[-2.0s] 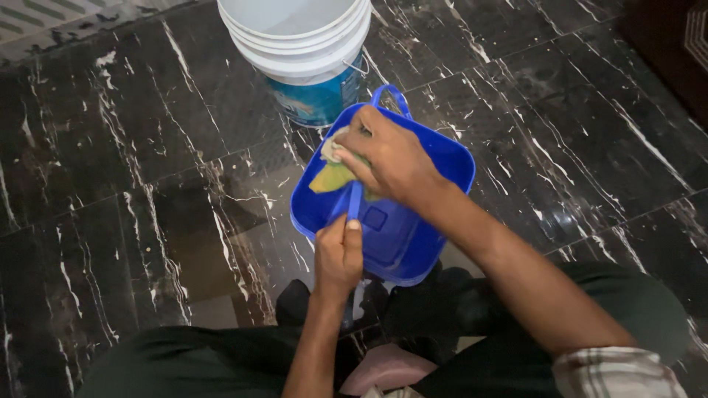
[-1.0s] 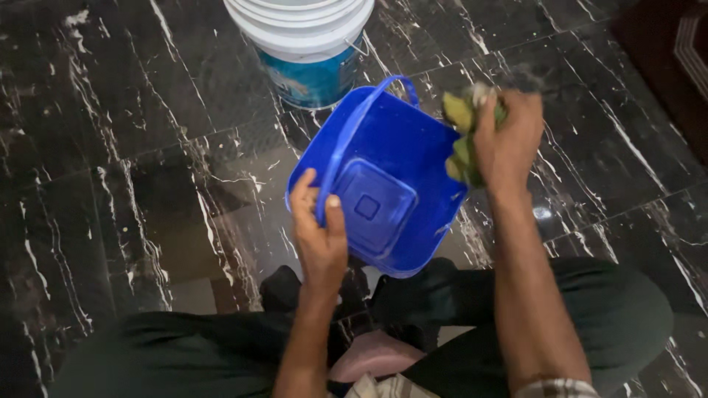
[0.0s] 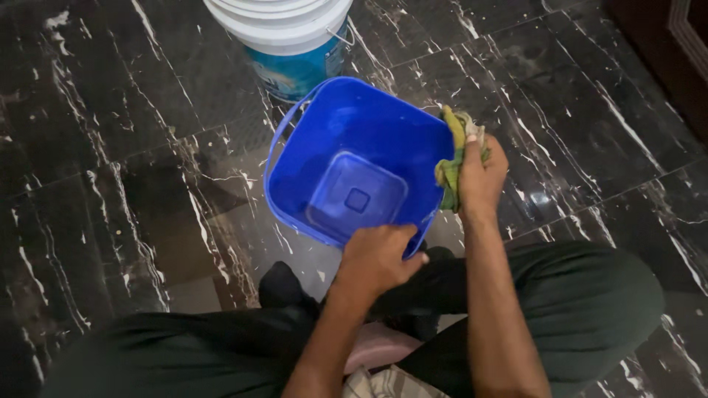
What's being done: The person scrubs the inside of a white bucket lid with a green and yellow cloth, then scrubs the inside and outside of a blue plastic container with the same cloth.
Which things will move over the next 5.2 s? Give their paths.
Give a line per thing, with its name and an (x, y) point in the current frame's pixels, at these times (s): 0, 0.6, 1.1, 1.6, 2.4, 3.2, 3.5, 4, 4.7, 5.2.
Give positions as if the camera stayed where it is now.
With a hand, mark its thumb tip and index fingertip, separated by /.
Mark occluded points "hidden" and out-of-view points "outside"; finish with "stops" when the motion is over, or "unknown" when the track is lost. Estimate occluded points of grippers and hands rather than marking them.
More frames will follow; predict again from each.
blue plastic container with handle: (361, 168) (344, 175) (343, 180) (348, 181) (343, 185) (342, 178) (342, 183) (342, 186) (344, 178) (346, 184)
green and yellow cloth: (458, 157) (403, 128) (329, 118) (337, 105) (327, 111) (314, 190) (329, 142) (333, 151) (330, 140) (451, 223)
left hand: (428, 259)/(412, 233) (336, 197)/(339, 188) (297, 191)/(306, 209) (303, 189)/(312, 203) (289, 192)/(312, 209) (284, 189)/(301, 203) (294, 187)/(301, 207) (289, 192)/(297, 213) (274, 192)/(288, 214) (262, 198)/(279, 217)
right hand: (474, 137)/(465, 136) (419, 110)/(419, 96) (326, 159)/(318, 141) (337, 111)/(329, 93) (327, 128)/(318, 111) (321, 233)/(311, 210) (336, 186)/(327, 163) (339, 193)/(332, 172) (327, 161)/(326, 140) (438, 183)/(452, 180)

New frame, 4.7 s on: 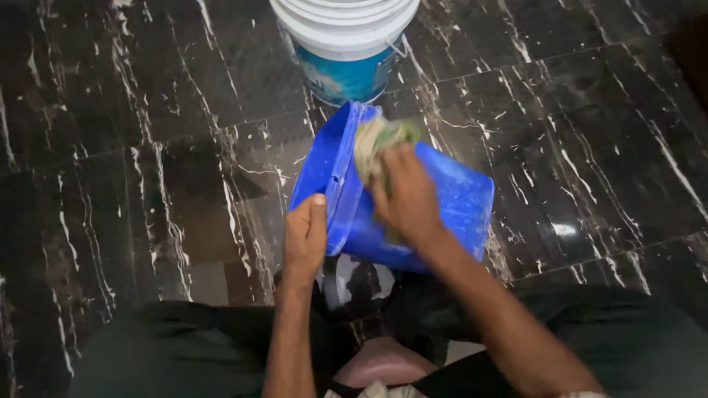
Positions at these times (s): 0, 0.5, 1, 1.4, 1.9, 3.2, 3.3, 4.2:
blue plastic container with handle: (389, 192) (387, 196) (361, 189) (373, 191) (378, 197) stops
green and yellow cloth: (383, 153) (487, 250) (460, 198) (466, 201) (468, 202) (342, 187) (363, 178) (455, 169)
left hand: (319, 197)/(329, 220) (304, 201)/(317, 220) (272, 221)/(297, 225) (289, 222)/(310, 222) (298, 218)/(300, 206) (301, 186)/(304, 189) stops
right hand: (376, 174)/(380, 153) (480, 208)/(494, 205) (447, 171)/(465, 152) (455, 175)/(469, 160) (465, 180)/(477, 167) (340, 222)/(340, 190) (371, 196)/(370, 173) (447, 178)/(456, 151)

